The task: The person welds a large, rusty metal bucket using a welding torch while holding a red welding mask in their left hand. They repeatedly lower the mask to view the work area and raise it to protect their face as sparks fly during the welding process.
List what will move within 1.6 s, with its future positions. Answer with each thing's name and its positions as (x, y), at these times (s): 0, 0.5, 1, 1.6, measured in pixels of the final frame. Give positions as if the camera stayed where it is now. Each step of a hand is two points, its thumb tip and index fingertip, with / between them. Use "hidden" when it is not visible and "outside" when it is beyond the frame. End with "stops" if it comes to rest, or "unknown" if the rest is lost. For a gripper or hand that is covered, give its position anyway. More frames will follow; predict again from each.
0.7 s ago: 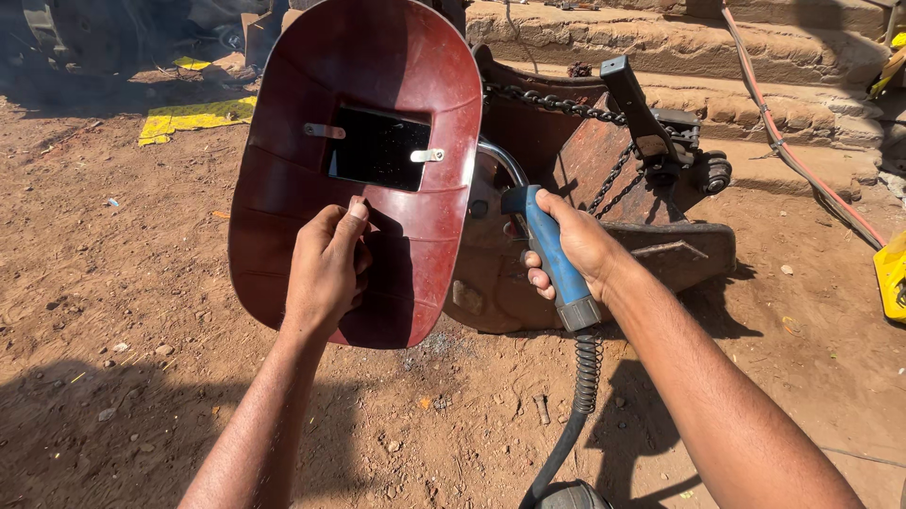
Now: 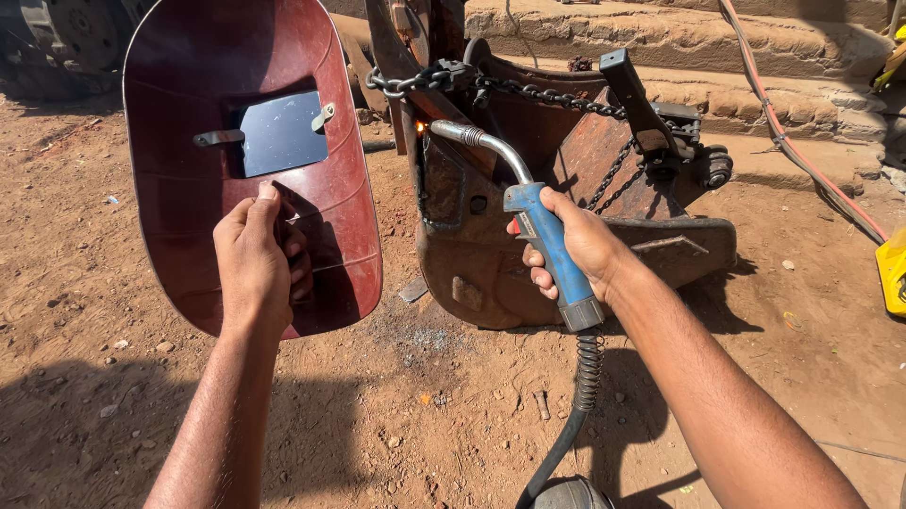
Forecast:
red welding mask: (255, 164) (327, 172) (411, 185) (212, 276)
blue-handled welding torch: (546, 236) (538, 234) (542, 240) (616, 264)
left hand: (269, 187)/(288, 222) (330, 197)/(340, 236) (406, 215)/(406, 250) (228, 300)/(247, 332)
right hand: (549, 189)/(512, 231) (540, 187)/(519, 229) (531, 184)/(514, 236) (642, 222)/(578, 248)

